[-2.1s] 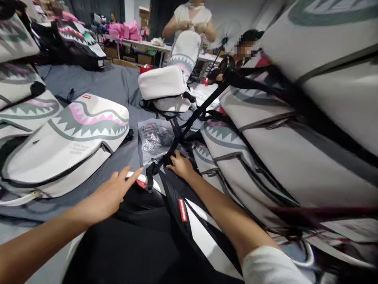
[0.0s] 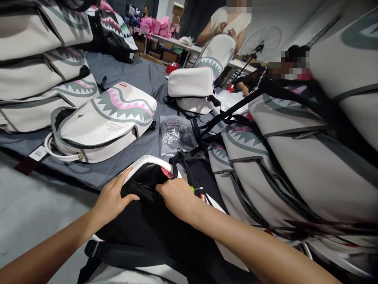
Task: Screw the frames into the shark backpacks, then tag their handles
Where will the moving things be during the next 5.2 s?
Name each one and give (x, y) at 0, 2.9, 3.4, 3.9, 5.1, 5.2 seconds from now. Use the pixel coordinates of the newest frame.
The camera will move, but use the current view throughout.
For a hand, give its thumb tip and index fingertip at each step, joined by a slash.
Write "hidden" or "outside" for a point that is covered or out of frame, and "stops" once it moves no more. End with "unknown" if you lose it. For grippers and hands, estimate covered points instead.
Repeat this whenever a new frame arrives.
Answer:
white shark backpack with black back: (106, 122) (110, 125) (108, 123) (160, 217) (164, 224) (167, 221)
green screwdriver: (194, 190) hidden (208, 235) hidden hidden hidden
left hand: (136, 192)/(132, 169) (140, 134)/(133, 114) (72, 102)/(70, 107) (131, 201)/(133, 178) (200, 194)/(187, 179) (198, 176)/(184, 161)

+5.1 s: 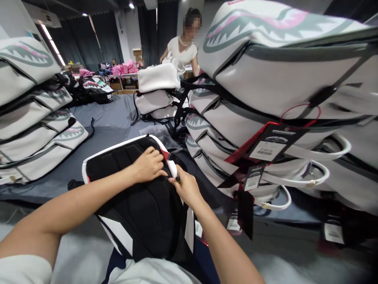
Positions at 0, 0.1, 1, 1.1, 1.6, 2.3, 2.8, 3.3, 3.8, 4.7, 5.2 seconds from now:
white shark backpack with black back: (142, 201) (143, 198) (132, 183) (131, 184) (131, 182) (130, 183) (131, 183) (130, 182) (132, 182) (115, 216) (155, 223)
green screwdriver: hidden hidden (190, 181) (189, 183) (185, 182) (185, 180) (184, 178) (183, 178) (183, 176) (195, 189) (202, 185)
left hand: (166, 172)/(156, 166) (157, 159)/(147, 153) (165, 184)/(164, 176) (167, 186)/(164, 180) (166, 183)/(164, 182) (165, 183)/(164, 182) (165, 182)/(164, 181) (165, 182)/(164, 181) (163, 182)/(163, 181) (140, 199)/(135, 198) (154, 191)/(151, 188)
right hand: (172, 178)/(171, 168) (172, 177)/(171, 167) (178, 176)/(182, 179) (179, 176)/(181, 178) (174, 177)/(176, 181) (173, 176)/(175, 180) (174, 174)/(176, 180) (173, 173)/(175, 180) (172, 173)/(175, 179) (176, 182)/(175, 183) (182, 184)/(182, 177)

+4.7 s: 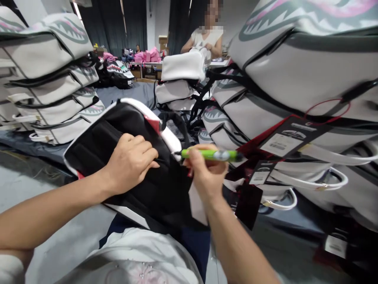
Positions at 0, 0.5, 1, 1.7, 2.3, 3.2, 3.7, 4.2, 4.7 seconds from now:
white shark backpack with black back: (136, 166) (161, 190) (155, 185) (156, 185) (158, 183) (159, 180) stops
green screwdriver: (208, 155) (211, 163) (186, 160) (163, 176) (173, 165) (169, 161) stops
left hand: (158, 158)/(153, 158) (164, 166)/(162, 163) (163, 167)/(163, 165) (159, 154)/(165, 134) (157, 158)/(168, 131) (158, 154)/(167, 134) (158, 154)/(166, 137) (158, 152)/(165, 138) (159, 151)/(164, 139)
right hand: (192, 147)/(190, 151) (193, 160)/(194, 155) (172, 158)/(173, 156) (158, 170)/(152, 164) (165, 162)/(166, 156) (165, 163)/(163, 159) (165, 162)/(160, 159) (163, 164)/(159, 159) (164, 161)/(159, 157)

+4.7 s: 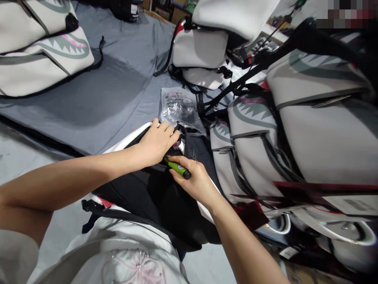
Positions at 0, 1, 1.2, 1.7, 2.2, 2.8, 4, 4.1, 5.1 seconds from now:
white shark backpack with black back: (159, 188) (157, 186) (158, 188) (158, 186) (158, 184) (162, 187) (169, 196) (170, 193) (171, 191)
green screwdriver: (178, 169) (178, 169) (175, 169) (177, 168) (175, 168) (175, 170) (166, 165) (166, 165) (162, 159)
left hand: (167, 148)/(178, 131) (167, 147)/(178, 132) (167, 148)/(178, 132) (166, 147)/(177, 131) (166, 148)/(176, 132) (165, 149)/(177, 132) (141, 144)/(169, 121) stops
right hand: (174, 170)/(168, 161) (174, 169)/(166, 162) (171, 168)/(166, 162) (172, 169)/(167, 162) (172, 166)/(168, 161) (170, 167)/(167, 161) (161, 164)/(158, 158) (160, 163)/(157, 157) (157, 159)/(158, 153)

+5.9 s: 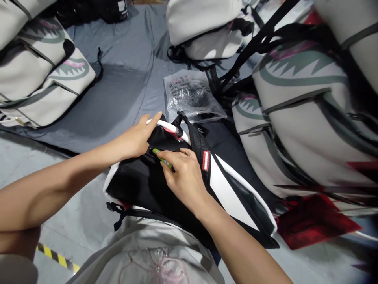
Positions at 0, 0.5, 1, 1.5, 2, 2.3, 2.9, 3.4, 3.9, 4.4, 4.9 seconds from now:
green screwdriver: (162, 157) (161, 156) (163, 156) (167, 155) (165, 157) (163, 156) (163, 156) (162, 156) (164, 157) (176, 156) (257, 127)
right hand: (162, 161)/(152, 156) (159, 159)/(155, 153) (159, 156)/(158, 152) (164, 157)/(158, 153) (163, 158)/(155, 154) (161, 157)/(158, 152) (161, 156)/(157, 153) (161, 158)/(154, 153) (161, 157)/(156, 153) (177, 152)/(173, 149) (254, 128)/(241, 128)

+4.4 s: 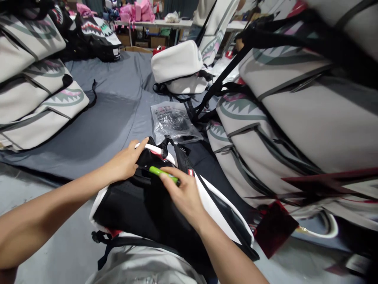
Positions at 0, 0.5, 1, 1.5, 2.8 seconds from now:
white shark backpack with black back: (168, 209) (169, 203) (168, 204) (169, 205) (154, 211)
green screwdriver: (164, 175) (224, 149) (192, 148) (203, 144) (134, 175)
small black and pink card: (184, 150) (184, 150) (184, 147) (192, 143) hidden
left hand: (136, 164)/(148, 138) (135, 162)/(147, 139) (135, 163)/(147, 138) (140, 165)/(148, 138) (128, 185)/(124, 161)
right hand: (164, 171)/(161, 169) (221, 150)/(213, 150) (186, 148)/(189, 151) (196, 145)/(195, 147) (137, 173)/(130, 172)

